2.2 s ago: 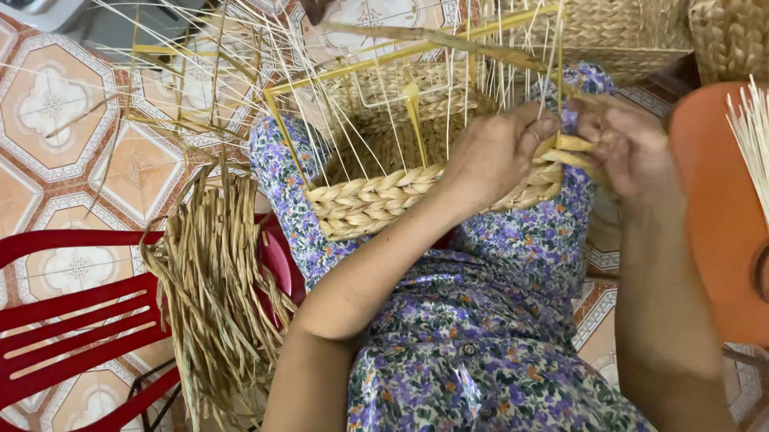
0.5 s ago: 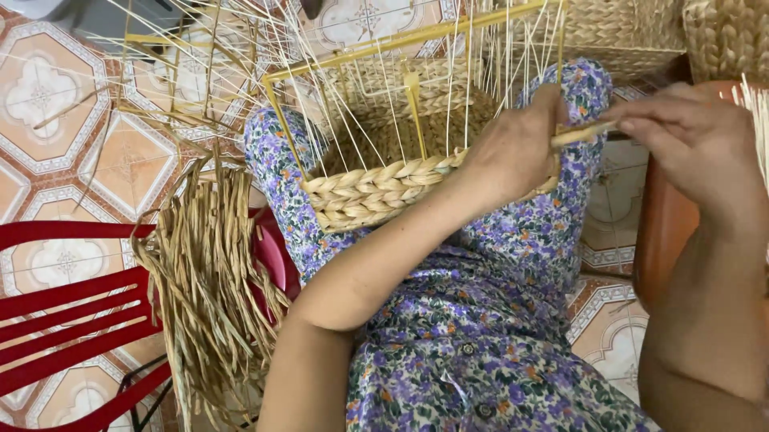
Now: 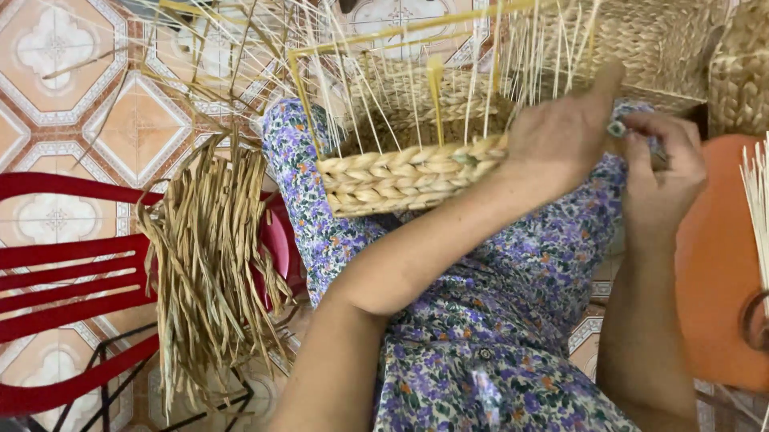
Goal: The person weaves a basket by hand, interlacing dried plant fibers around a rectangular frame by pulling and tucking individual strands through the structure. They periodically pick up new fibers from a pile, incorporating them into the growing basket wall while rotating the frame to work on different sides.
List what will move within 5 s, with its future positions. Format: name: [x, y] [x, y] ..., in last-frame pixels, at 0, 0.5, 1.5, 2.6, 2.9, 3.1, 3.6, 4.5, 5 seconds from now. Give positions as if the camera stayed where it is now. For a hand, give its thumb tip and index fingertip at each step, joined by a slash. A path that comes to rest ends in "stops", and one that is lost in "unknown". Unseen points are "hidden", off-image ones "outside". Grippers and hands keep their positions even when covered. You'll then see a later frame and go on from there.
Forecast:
rectangular woven basket with yellow frame: [445, 114] [488, 120] [453, 108] [415, 120] [392, 122] [396, 119] [383, 128] [405, 115] [405, 115]
dried plant fiber strand: [625, 130] [482, 185] [374, 222] stops
dried plant fiber strand: hidden hidden hidden hidden hidden hidden hidden [316, 170] [433, 187]
left hand: [604, 115]/[603, 79] [344, 120]/[303, 98] [317, 175]/[319, 155] [313, 156]/[312, 146] [318, 147]/[313, 136] [319, 160]/[325, 144] [246, 156]/[246, 148] [344, 265]/[339, 261] [386, 269]/[388, 256]
right hand: [624, 146]/[624, 130] [713, 75]/[684, 68] [608, 166]/[612, 136] [335, 150]/[332, 142] [311, 173]/[308, 166] [349, 151]/[350, 130] [382, 163]/[379, 155] [320, 176]/[308, 164] [420, 92]/[410, 73]

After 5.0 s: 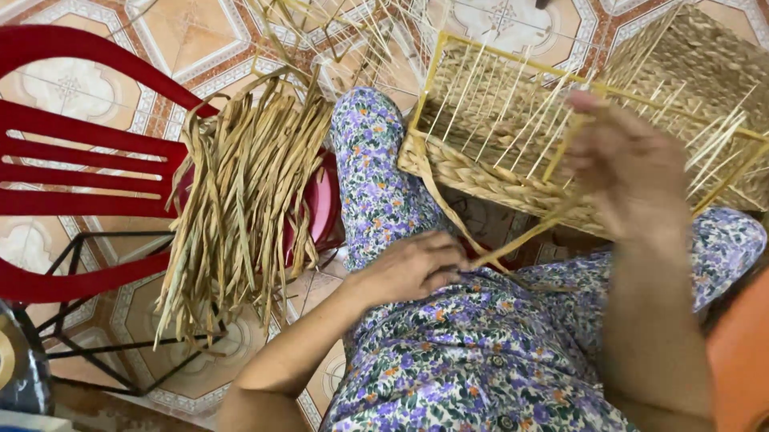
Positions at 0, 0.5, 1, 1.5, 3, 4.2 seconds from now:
rectangular woven basket with yellow frame: [565, 138] [565, 143] [571, 140] [572, 141] [575, 140] [581, 145]
dried plant fiber strand: [454, 218] [454, 218] [454, 218] [454, 218] [454, 218] [587, 173]
dried plant fiber strand: [547, 222] [553, 218] [559, 215] [571, 222] [551, 219] [573, 208]
left hand: [453, 279]/[459, 266] [434, 137]/[432, 121] [428, 144]/[422, 137] [431, 132]/[428, 121] [460, 135]/[462, 136] [464, 146]/[460, 134]
right hand: [587, 128]/[577, 104] [604, 200]/[601, 189] [448, 142]/[451, 136] [443, 162]/[453, 157] [502, 175]/[509, 173] [493, 154]/[490, 127]

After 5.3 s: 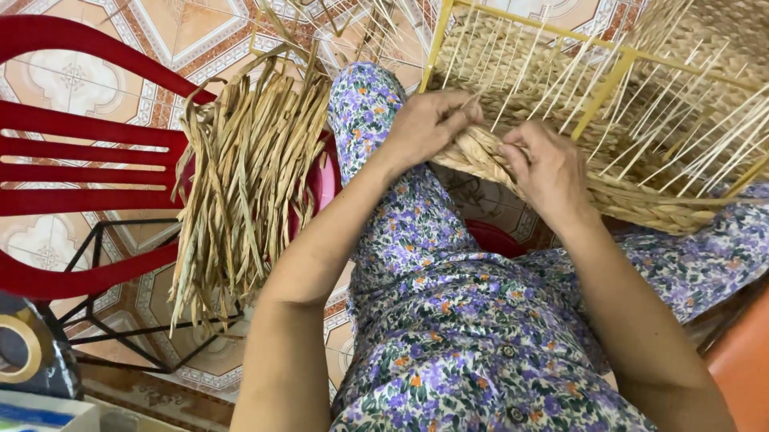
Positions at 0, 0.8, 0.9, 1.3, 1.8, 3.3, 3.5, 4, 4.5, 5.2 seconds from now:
left hand: [475, 117]/[479, 113] [492, 143]/[494, 126] [493, 142]/[486, 130] [483, 132]/[483, 117] [491, 129]/[497, 122] [511, 140]/[499, 132] [506, 140]/[498, 129] [503, 136]/[503, 127] [509, 139]/[513, 136] [516, 124]/[508, 108]
right hand: [501, 148]/[513, 144] [540, 149]/[546, 147] [548, 137]/[552, 136] [509, 127]/[506, 109] [550, 156]/[564, 132] [540, 170]/[550, 155] [531, 195]/[536, 185] [531, 129]/[525, 123] [548, 156]/[558, 129] [529, 193]/[545, 190]

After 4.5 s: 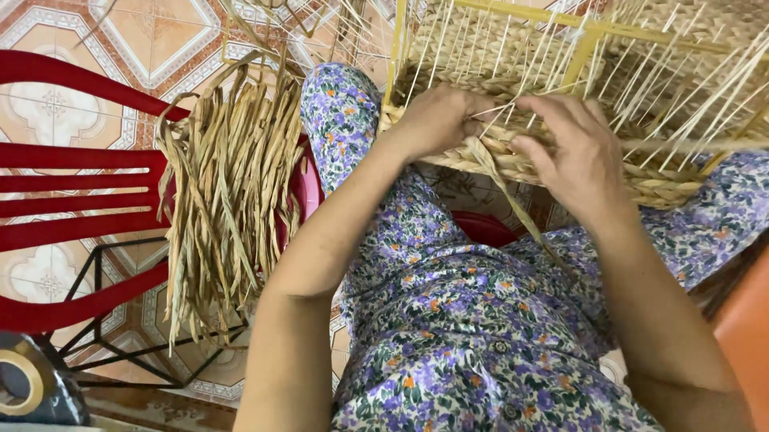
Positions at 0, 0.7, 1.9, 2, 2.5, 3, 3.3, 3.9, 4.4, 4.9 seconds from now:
left hand: [481, 124]/[485, 120] [480, 108]/[470, 93] [492, 130]/[492, 125] [498, 134]/[501, 129] [502, 121]/[499, 129] [510, 133]/[528, 95] [512, 129]/[506, 125] [508, 128]/[510, 124] [526, 120]/[523, 120] [533, 154]/[544, 100]
right hand: [517, 137]/[524, 107] [506, 176]/[522, 171] [533, 141]/[532, 128] [545, 147]/[557, 120] [557, 174]/[550, 173] [529, 183]/[537, 177] [536, 157]/[536, 152] [577, 144]/[550, 138] [557, 163]/[568, 165] [570, 171]/[575, 177]

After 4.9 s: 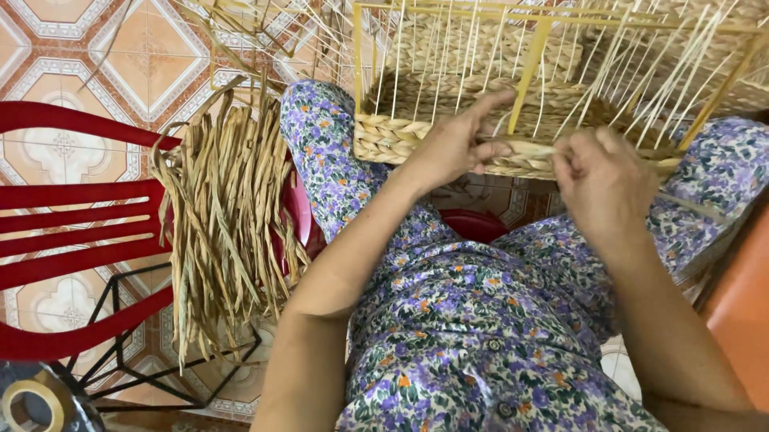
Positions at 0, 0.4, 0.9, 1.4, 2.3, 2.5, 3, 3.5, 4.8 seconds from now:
rectangular woven basket with yellow frame: [529, 84] [530, 94] [529, 97] [525, 91] [518, 98] stops
left hand: [510, 147]/[515, 93] [498, 138]/[490, 136] [504, 131]/[505, 127] [482, 122]/[488, 102] [515, 134]/[516, 131] [526, 131]/[524, 134] [534, 124]/[539, 125] [532, 146]/[536, 136] [298, 136]/[299, 121]
right hand: [551, 159]/[556, 165] [510, 138]/[495, 117] [549, 87]/[556, 62] [611, 161]/[595, 161] [552, 122]/[552, 125] [552, 152]/[548, 140] [595, 168]/[600, 144] [574, 131]/[561, 122] [659, 150]/[649, 149]

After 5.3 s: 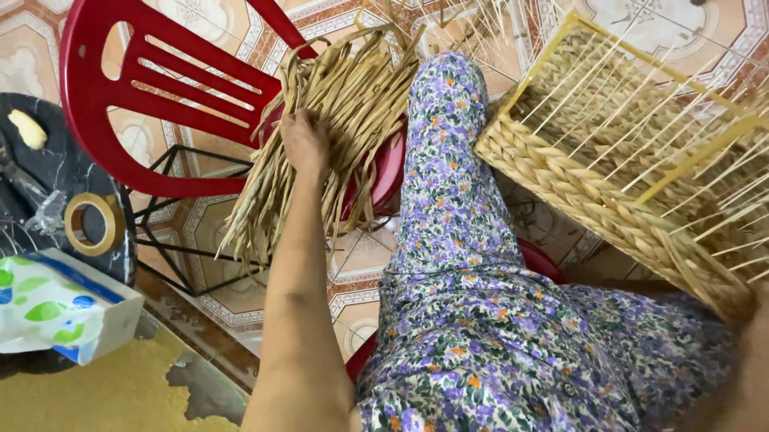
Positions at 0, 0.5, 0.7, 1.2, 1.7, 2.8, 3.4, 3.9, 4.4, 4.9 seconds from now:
rectangular woven basket with yellow frame: [643, 162] [674, 154] [704, 167] [704, 167] [711, 173] [691, 168] [701, 174] [693, 172] [675, 167] [691, 172]
dried plant fiber strand: hidden [394, 103] [633, 126] outside hidden outside outside hidden hidden hidden
left hand: [321, 123]/[311, 117] [382, 130]/[394, 128] [493, 200]/[507, 191] [593, 284]/[609, 275] [664, 222]/[676, 212] [677, 218]/[681, 204] [691, 230]/[687, 223] [686, 223]/[689, 222] [703, 215]/[703, 212] [700, 238]/[734, 214]
right hand: [762, 294]/[746, 292] outside [730, 250]/[739, 216] outside outside [672, 240]/[697, 238] [733, 242]/[740, 240] [707, 250]/[722, 243] [735, 274]/[752, 281] [713, 291]/[724, 287]

